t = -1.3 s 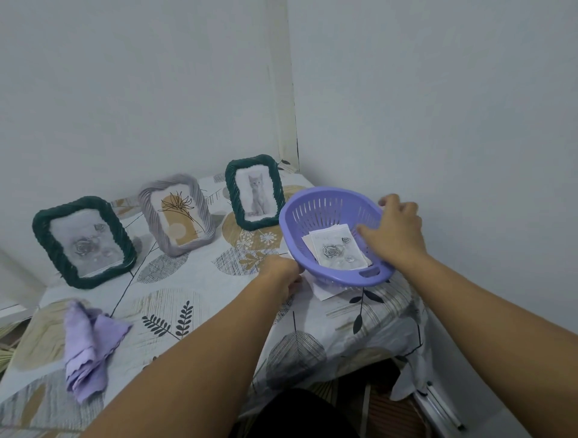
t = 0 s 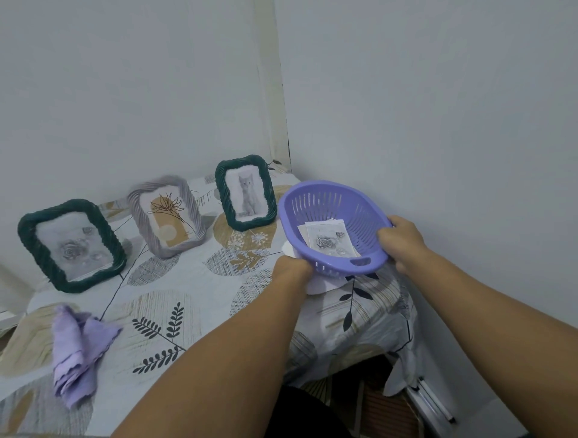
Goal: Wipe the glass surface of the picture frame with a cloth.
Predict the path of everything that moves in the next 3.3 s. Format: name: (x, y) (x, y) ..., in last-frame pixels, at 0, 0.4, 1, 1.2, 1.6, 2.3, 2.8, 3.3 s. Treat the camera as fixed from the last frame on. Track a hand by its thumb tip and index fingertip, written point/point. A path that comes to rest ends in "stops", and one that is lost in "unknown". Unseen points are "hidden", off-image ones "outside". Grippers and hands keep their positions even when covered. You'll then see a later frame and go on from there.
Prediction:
purple plastic basket: (334, 227) (333, 230) (322, 233) stops
stack of white paper prints: (318, 280) (286, 260) (231, 232) (243, 212) (277, 207) (282, 196) (301, 215) (325, 237)
left hand: (307, 265)/(301, 265) (280, 266)/(278, 261) (222, 244)/(221, 238) (229, 224)/(228, 219) (265, 215)/(262, 211) (300, 193)/(300, 205) (281, 210)/(285, 211) (282, 226)/(268, 223)
right hand: (384, 237)/(372, 227) (383, 235)/(372, 225) (373, 232)/(370, 228) (339, 208)/(350, 197) (291, 212)/(287, 216) (305, 210)/(297, 206) (312, 210)/(312, 207) (340, 228)/(338, 229)

